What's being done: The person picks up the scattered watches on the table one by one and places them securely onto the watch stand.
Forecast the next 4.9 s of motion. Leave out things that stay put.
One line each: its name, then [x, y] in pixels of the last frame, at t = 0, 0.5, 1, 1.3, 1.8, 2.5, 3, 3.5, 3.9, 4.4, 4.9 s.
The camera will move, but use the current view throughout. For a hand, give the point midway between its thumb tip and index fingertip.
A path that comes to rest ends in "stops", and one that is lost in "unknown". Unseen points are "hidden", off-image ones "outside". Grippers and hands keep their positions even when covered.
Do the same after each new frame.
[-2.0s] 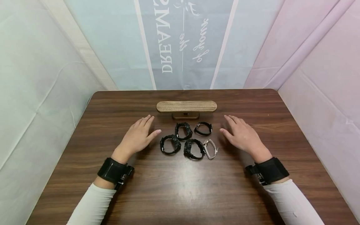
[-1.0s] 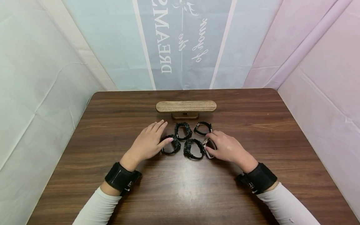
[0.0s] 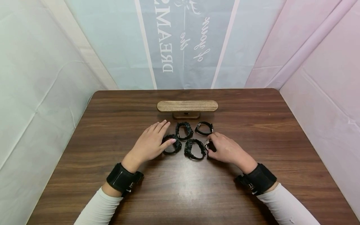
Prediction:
white-strap watch with round white face: [209, 148] [209, 146] [206, 136] [204, 135] [195, 132] [188, 131] [187, 130] [187, 129] [188, 129] [190, 128] [200, 120]
left hand: [174, 132] [174, 132] [177, 132] [179, 129] [184, 127] [186, 129] [183, 127] [183, 126] [184, 126] [180, 120] [171, 110]
right hand: [211, 146] [212, 145] [209, 137] [205, 137] [197, 133] [190, 132] [190, 130] [191, 129] [192, 131] [195, 128] [205, 120]

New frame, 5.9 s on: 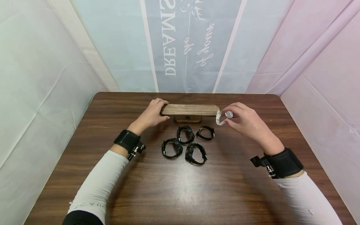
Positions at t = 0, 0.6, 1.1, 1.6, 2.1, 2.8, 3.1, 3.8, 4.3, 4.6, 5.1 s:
white-strap watch with round white face: [224, 117] [229, 113] [226, 111] [221, 110] [218, 110] [214, 110] [213, 110] [207, 110] [201, 110] [198, 110] [194, 111]
right hand: [228, 116] [233, 112] [229, 111] [222, 110] [219, 112] [215, 113] [214, 112] [207, 112] [201, 112] [198, 112] [194, 112]

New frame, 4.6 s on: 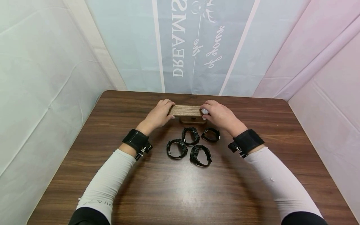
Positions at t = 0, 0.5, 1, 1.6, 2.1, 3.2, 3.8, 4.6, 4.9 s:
white-strap watch with round white face: [205, 112] [201, 112] stops
right hand: [205, 114] [200, 114] [199, 114] [198, 114] [197, 113] [205, 119] [207, 138] [202, 154] [203, 156]

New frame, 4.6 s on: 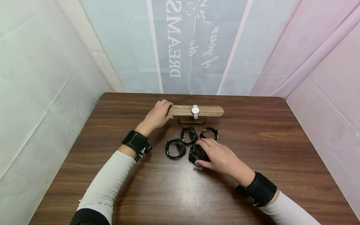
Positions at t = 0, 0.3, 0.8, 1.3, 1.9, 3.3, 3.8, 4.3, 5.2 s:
chunky black sports watch: [199, 155] [199, 155] [199, 154] [198, 154] [198, 146] [191, 135] stops
right hand: [199, 153] [200, 154] [201, 155] [201, 154] [201, 147] [196, 136] [196, 133] stops

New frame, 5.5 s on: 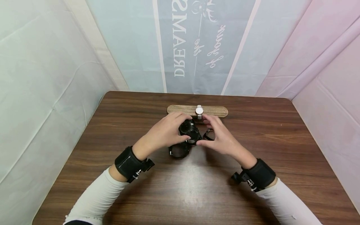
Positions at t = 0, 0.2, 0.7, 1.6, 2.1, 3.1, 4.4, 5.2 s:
chunky black sports watch: [187, 128] [181, 124] [172, 118] [159, 112] [160, 110] [167, 110] [175, 110] [180, 110]
left hand: [193, 129] [188, 124] [178, 118] [164, 112] [164, 110] [172, 109] [179, 111] [183, 111]
right hand: [202, 129] [211, 122] [221, 114] stops

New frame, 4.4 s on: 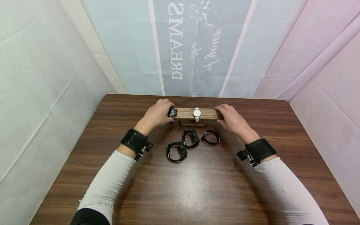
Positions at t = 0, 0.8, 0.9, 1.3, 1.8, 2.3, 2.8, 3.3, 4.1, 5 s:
chunky black sports watch: [172, 112] [177, 113] [178, 113] [181, 113] [185, 113] [188, 114] stops
left hand: [176, 113] [181, 114] [181, 114] [184, 114] [188, 114] [191, 114] stops

